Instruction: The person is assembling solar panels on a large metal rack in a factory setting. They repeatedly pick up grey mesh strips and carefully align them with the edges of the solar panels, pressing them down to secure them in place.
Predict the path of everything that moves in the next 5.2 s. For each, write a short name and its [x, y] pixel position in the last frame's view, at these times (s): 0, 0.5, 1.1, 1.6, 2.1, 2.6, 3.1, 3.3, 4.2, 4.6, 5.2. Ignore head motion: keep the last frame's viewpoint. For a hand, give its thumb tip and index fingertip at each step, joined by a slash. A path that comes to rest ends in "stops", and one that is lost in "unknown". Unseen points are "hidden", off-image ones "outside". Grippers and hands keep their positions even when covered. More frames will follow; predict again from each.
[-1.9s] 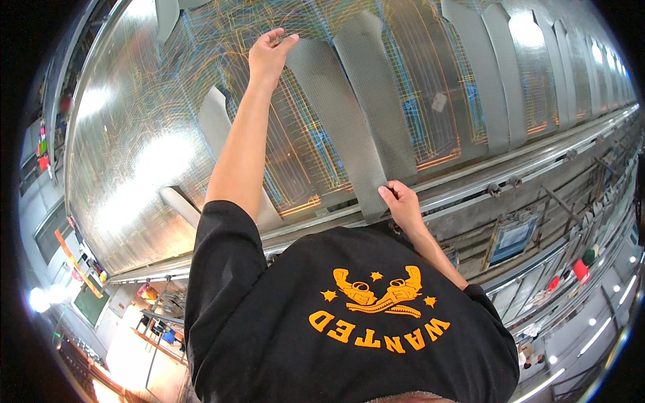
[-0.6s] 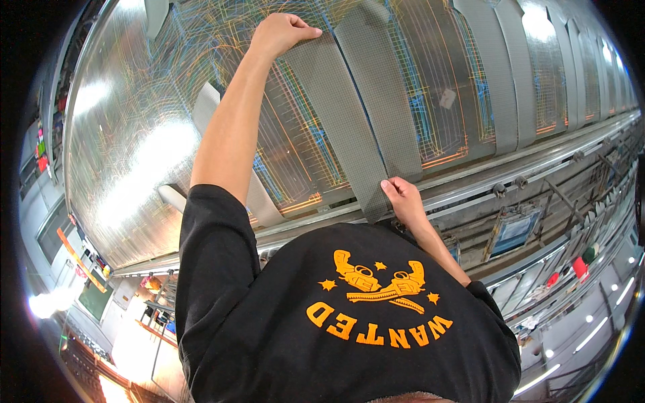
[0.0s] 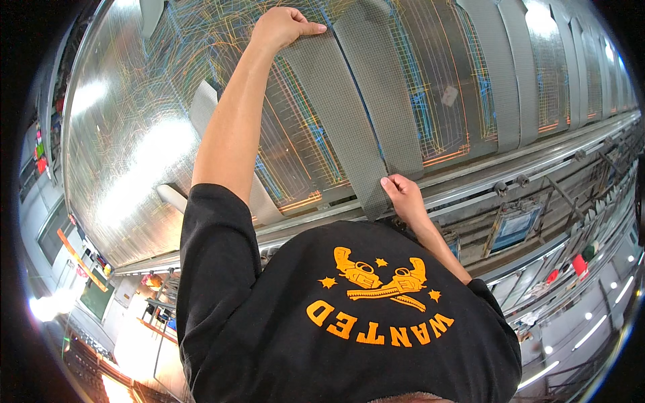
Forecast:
grey mesh strip: [341, 115] [340, 115] [343, 118] [342, 123] [344, 121] [351, 136] [340, 111] stops
grey mesh strip: [173, 197] [173, 197] [173, 197] [173, 197] [173, 197] [173, 197] [173, 197] [173, 197] [173, 197] [201, 235] [205, 279]
left hand: [324, 31]/[301, 33] [323, 31]/[299, 32] [322, 29]/[297, 34] [319, 29]/[296, 33] [320, 28]/[297, 32] [346, 84]/[331, 52] [374, 157]/[361, 127] [354, 112]/[339, 83] [341, 190]/[316, 169] [223, 227]/[219, 225] [191, 221]/[199, 214]
right hand: [384, 180]/[384, 187] [383, 182]/[384, 188] [383, 180]/[389, 192] [381, 180]/[390, 192] [380, 178]/[387, 189] [383, 172]/[400, 180] [366, 138]/[373, 104] [354, 103]/[357, 68] [377, 138]/[378, 109] [263, 231]/[263, 216] [227, 272]/[232, 269]

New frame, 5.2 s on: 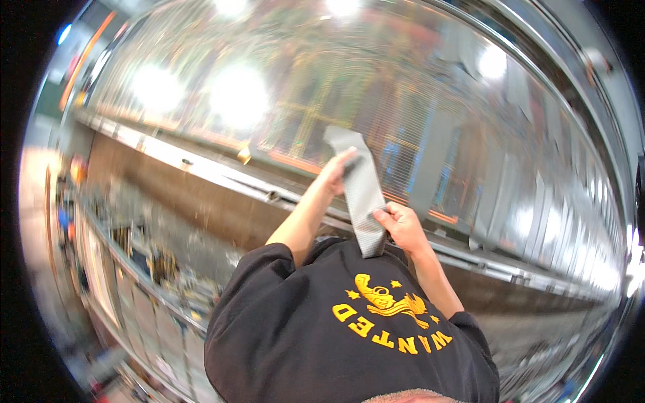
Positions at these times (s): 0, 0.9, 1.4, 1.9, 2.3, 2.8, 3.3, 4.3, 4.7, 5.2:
grey mesh strip: [362, 191] [405, 158] [406, 153] [405, 153] [405, 154] [407, 153] [404, 159] [412, 146] [408, 151] [409, 152]
left hand: [356, 149]/[365, 155] [416, 108]/[404, 105] [418, 110]/[403, 106] [415, 111]/[404, 107] [415, 111]/[404, 106] [417, 109]/[409, 107] [412, 106]/[403, 104] [421, 100]/[415, 99] [424, 111]/[415, 109] [425, 112]/[415, 109]
right hand: [377, 211]/[376, 215] [398, 207]/[393, 212] [397, 204]/[392, 211] [395, 206]/[391, 213] [395, 205]/[391, 213] [395, 206]/[391, 213] [387, 206]/[385, 213] [392, 209]/[390, 212] [397, 210]/[392, 216] [397, 206]/[392, 213]

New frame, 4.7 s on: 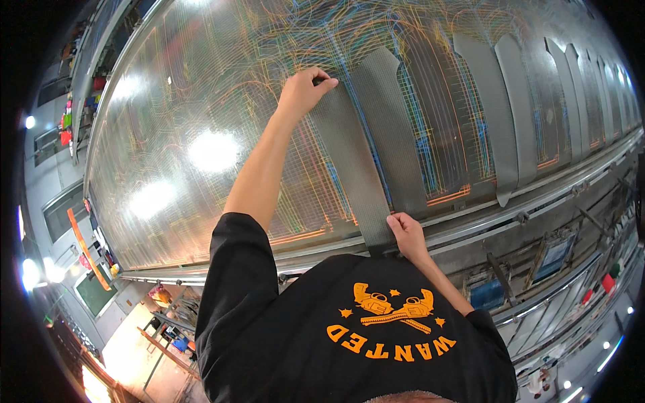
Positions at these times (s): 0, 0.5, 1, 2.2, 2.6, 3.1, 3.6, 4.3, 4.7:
grey mesh strip: [353, 161] [355, 160] [356, 161] [357, 160] [358, 161] [358, 161] [361, 149] stops
left hand: [337, 81]/[327, 83] [341, 77]/[329, 78] [342, 80]/[329, 78] [341, 78]/[325, 77] [341, 78]/[325, 76] [341, 77]/[326, 74] [384, 172]/[377, 142] [359, 139]/[340, 115] [346, 234]/[343, 228]
right hand: [390, 218]/[390, 223] [388, 213]/[389, 218] [389, 213]/[390, 219] [390, 211]/[399, 229] [390, 210]/[400, 229] [389, 210]/[400, 228] [377, 188]/[388, 157] [362, 154]/[363, 123] [452, 209]/[452, 201]

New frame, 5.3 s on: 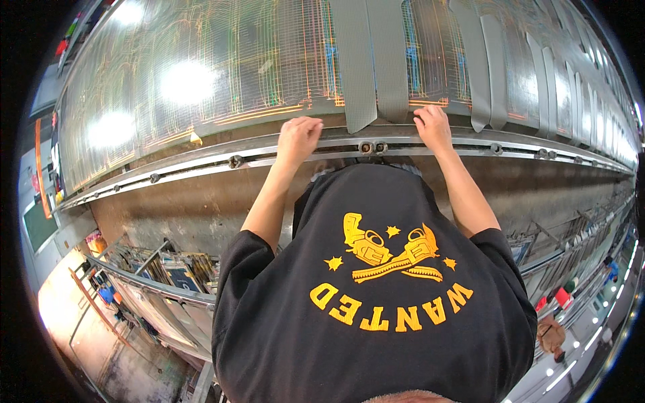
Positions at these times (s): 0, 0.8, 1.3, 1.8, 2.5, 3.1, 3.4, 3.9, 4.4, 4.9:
left hand: [321, 127]/[318, 123] [358, 119]/[349, 119] [353, 120]/[347, 119] [273, 124]/[270, 120] [281, 122]/[277, 122] [271, 124]/[272, 119] [271, 123]/[269, 122] [279, 134]/[277, 133] [275, 142]/[265, 142] [279, 143]/[274, 140]
right hand: [416, 118]/[417, 114] [422, 106]/[416, 109] [426, 108]/[421, 109] [427, 109]/[422, 113] [431, 110]/[427, 113] [430, 113]/[427, 114] [429, 113]/[426, 114] [352, 128]/[354, 117] [333, 140]/[337, 130] [337, 147]/[345, 144]

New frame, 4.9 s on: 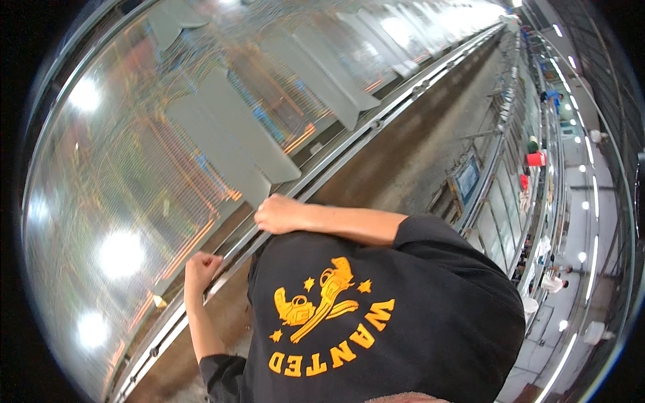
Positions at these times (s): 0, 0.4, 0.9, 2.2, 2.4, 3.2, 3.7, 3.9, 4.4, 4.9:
left hand: [220, 260]/[215, 260] [214, 250]/[211, 251] [217, 245]/[213, 248] [237, 222]/[230, 219] [263, 201]/[254, 201] [382, 99]/[374, 97] [416, 82]/[412, 76] [414, 79]/[409, 74] [407, 76]/[404, 74] [406, 78]/[403, 75]
right hand: [261, 229]/[265, 223] [265, 213]/[267, 204] [316, 166]/[323, 161] [336, 130]/[337, 125] [333, 132]/[336, 129] [421, 121]/[419, 117] [437, 83]/[435, 82] [432, 75]/[429, 75] [410, 73]/[407, 76] [415, 77]/[414, 80]

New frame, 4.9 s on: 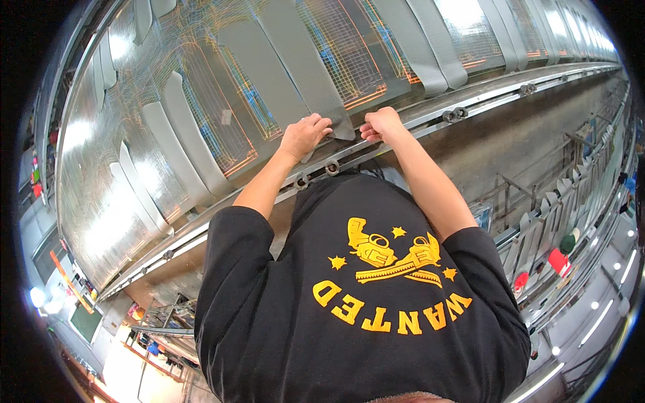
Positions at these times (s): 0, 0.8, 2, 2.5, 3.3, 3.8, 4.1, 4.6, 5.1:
left hand: [329, 131]/[326, 124] [329, 135]/[334, 130] [367, 111]/[364, 105] [408, 94]/[405, 86] [439, 85]/[445, 69] [440, 85]/[451, 70] [435, 84]/[454, 72] [440, 87]/[455, 80] [439, 86]/[455, 75]
right hand: [367, 119]/[365, 124] [372, 122]/[375, 125] [403, 102]/[401, 103] [467, 80]/[470, 73] [464, 75]/[461, 78] [472, 84]/[474, 94] stops

